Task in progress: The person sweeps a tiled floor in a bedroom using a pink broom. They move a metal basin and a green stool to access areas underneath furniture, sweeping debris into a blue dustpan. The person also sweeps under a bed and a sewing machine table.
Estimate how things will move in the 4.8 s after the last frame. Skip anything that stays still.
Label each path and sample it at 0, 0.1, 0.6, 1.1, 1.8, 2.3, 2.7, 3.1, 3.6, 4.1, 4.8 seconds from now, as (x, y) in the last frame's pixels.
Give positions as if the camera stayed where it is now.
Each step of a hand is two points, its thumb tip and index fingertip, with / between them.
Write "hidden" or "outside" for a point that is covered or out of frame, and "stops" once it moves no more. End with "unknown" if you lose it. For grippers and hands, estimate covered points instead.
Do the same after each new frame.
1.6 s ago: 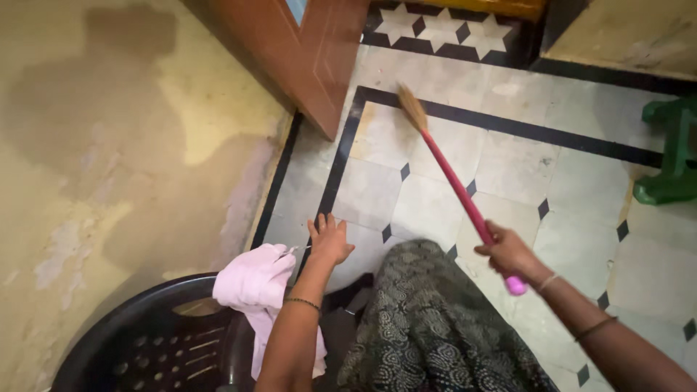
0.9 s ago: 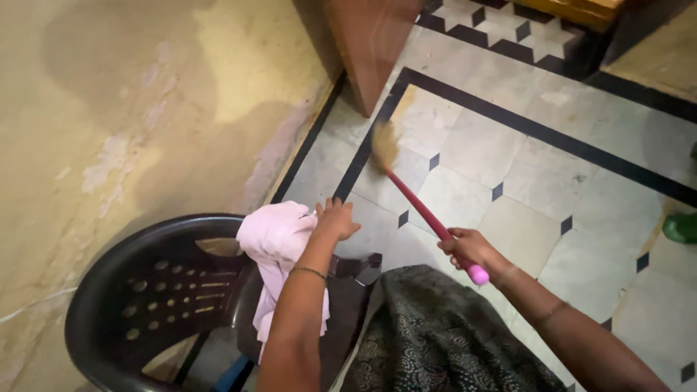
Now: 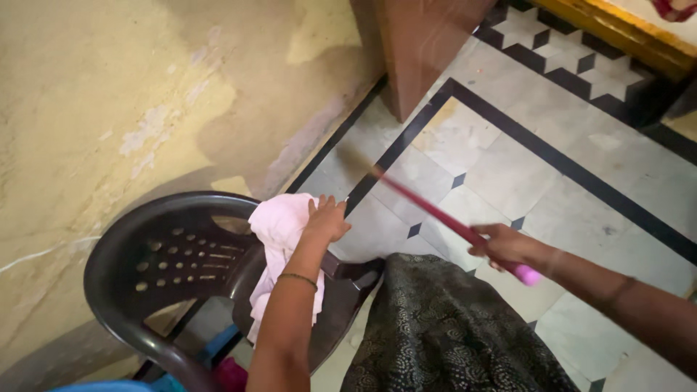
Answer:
pink-handled grass broom: (427, 207) (439, 230) (518, 274) (571, 313) outside outside outside outside outside outside outside
left hand: (350, 227)/(343, 202) (358, 227)/(355, 202) (376, 248)/(378, 222) (388, 281)/(398, 257) outside outside outside outside outside outside outside
right hand: (470, 252)/(471, 231) (484, 248)/(484, 244) (566, 311)/(567, 297) outside/(555, 378) outside outside outside outside outside outside outside

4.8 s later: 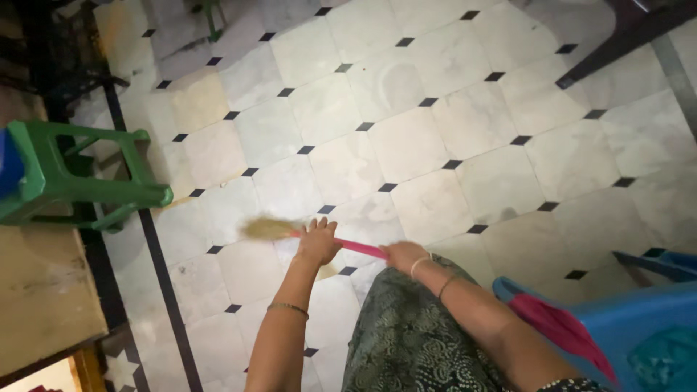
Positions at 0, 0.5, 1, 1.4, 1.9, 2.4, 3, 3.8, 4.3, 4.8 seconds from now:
pink-handled grass broom: (343, 244) (495, 213) (357, 172) (524, 61) outside outside outside outside outside outside
left hand: (340, 245)/(333, 221) (340, 258)/(336, 234) (336, 229)/(330, 205) (335, 156)/(328, 135) (358, 40)/(353, 6) (336, 22)/(332, 6) outside outside outside outside
right hand: (390, 255)/(394, 254) (517, 275)/(517, 266) (430, 246)/(432, 222) (491, 114)/(494, 114) (419, 48)/(420, 32) outside outside outside outside (413, 1)/outside

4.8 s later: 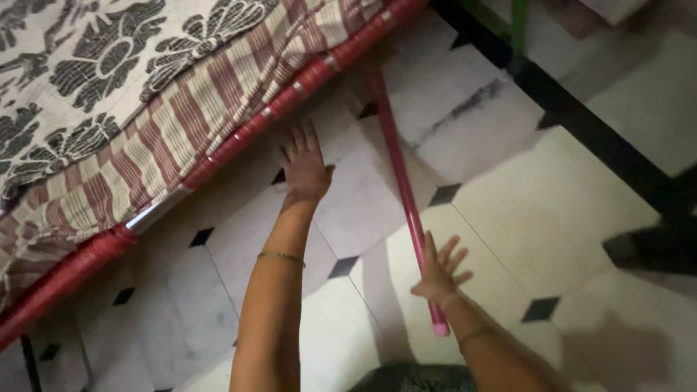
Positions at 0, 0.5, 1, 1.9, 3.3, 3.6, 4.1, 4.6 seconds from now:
pink-handled grass broom: (397, 163) (396, 158) (396, 158) (396, 158) (431, 135) (383, 141) (396, 84) (307, 139)
large dark grey basin: hidden hidden (300, 106) (254, 229) outside outside outside outside
left hand: (334, 168)/(307, 125) (300, 147)/(276, 120) (296, 156)/(275, 139) (308, 253)/(304, 251) (363, 217)/(371, 187) (324, 233)/(328, 212) (188, 368)/(174, 337) (278, 314)/(263, 313)
right hand: (410, 289)/(435, 233) (411, 290)/(430, 228) (413, 287)/(432, 228) (419, 282)/(434, 234) (471, 205)/(486, 181) (449, 217)/(450, 181) (413, 149)/(423, 136) (424, 185)/(422, 159)

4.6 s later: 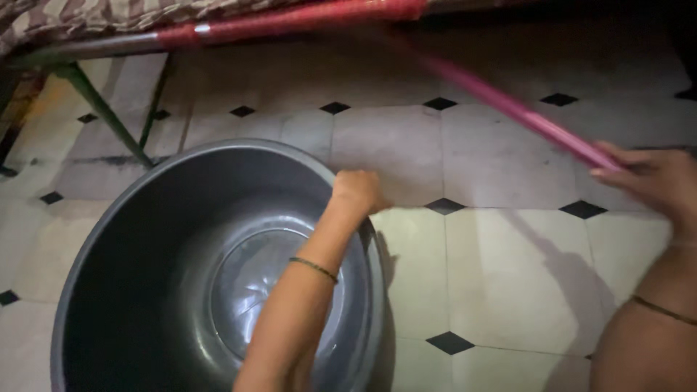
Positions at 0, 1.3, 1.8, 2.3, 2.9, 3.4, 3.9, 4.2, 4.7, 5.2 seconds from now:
pink-handled grass broom: (479, 89) (561, 146) (396, 170) (622, 141) (435, 97) (390, 101) (353, 87) (325, 78) (329, 175) (374, 178)
large dark grey basin: (223, 289) (123, 303) (123, 303) (123, 303) (123, 303) (123, 303) (83, 338) (89, 358) (96, 363) (96, 363)
left hand: (388, 192)/(371, 186) (395, 256)/(393, 224) (405, 165)/(407, 167) (445, 200)/(442, 194) (315, 225)/(313, 220) (306, 230)/(282, 211) (192, 242)/(156, 207) (194, 240)/(167, 208) (220, 233)/(192, 202) (343, 168)/(345, 164)
right hand: (590, 177)/(602, 156) (615, 278)/(645, 260) (535, 309)/(539, 288) (636, 267)/(662, 232) (436, 154)/(444, 131) (416, 188)/(427, 149) (343, 119)/(354, 103) (303, 104)/(313, 90) (430, 215)/(426, 187) (554, 269)/(543, 226)

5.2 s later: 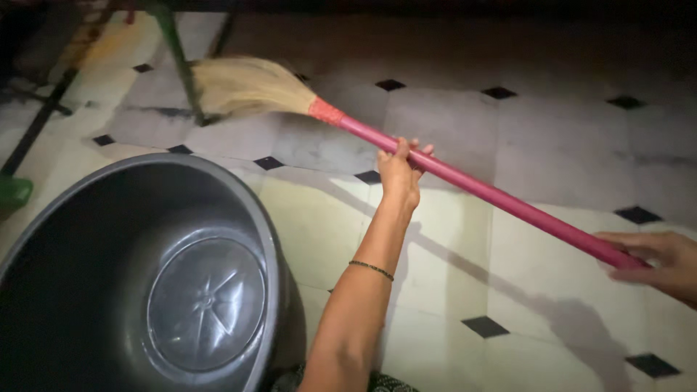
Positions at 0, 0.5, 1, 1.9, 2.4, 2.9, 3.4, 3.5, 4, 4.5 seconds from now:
pink-handled grass broom: (419, 159) (473, 118) (405, 192) (436, 230) outside (663, 336) (319, 382) outside outside outside
large dark grey basin: (147, 285) (147, 285) (147, 285) (147, 285) (138, 310) (88, 318) outside outside (49, 291) (497, 41)
left hand: (405, 139)/(405, 137) (401, 183)/(373, 157) (306, 189)/(271, 165) (388, 202)/(366, 177) (217, 368)/(276, 359) outside outside outside outside (458, 205)/(412, 211)
right hand: (602, 265)/(595, 223) (533, 193)/(542, 178) (432, 208)/(428, 189) (494, 276)/(482, 232) outside outside outside outside outside outside

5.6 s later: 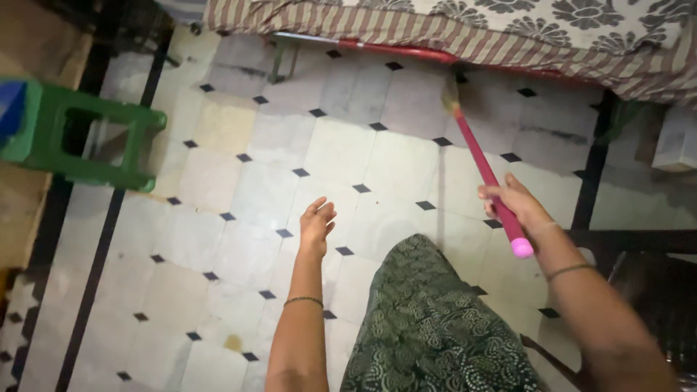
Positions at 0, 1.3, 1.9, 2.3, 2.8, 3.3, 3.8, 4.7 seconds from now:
pink-handled grass broom: (479, 158) (367, 300) (387, 269) (297, 292) (233, 240) (291, 142) (203, 189) (194, 119)
left hand: (330, 210)/(325, 201) (334, 290)/(328, 281) (264, 362)/(253, 349) (233, 365)/(224, 352) (205, 337)/(197, 323) (191, 291)/(185, 282) (175, 269)/(169, 262) (155, 201)/(151, 191)
right hand: (482, 198)/(492, 182) (413, 375)/(401, 330) (435, 348)/(438, 317) (333, 345)/(332, 330) (290, 302)/(297, 270) (323, 191)/(329, 182) (276, 218)/(263, 197) (214, 157)/(224, 152)

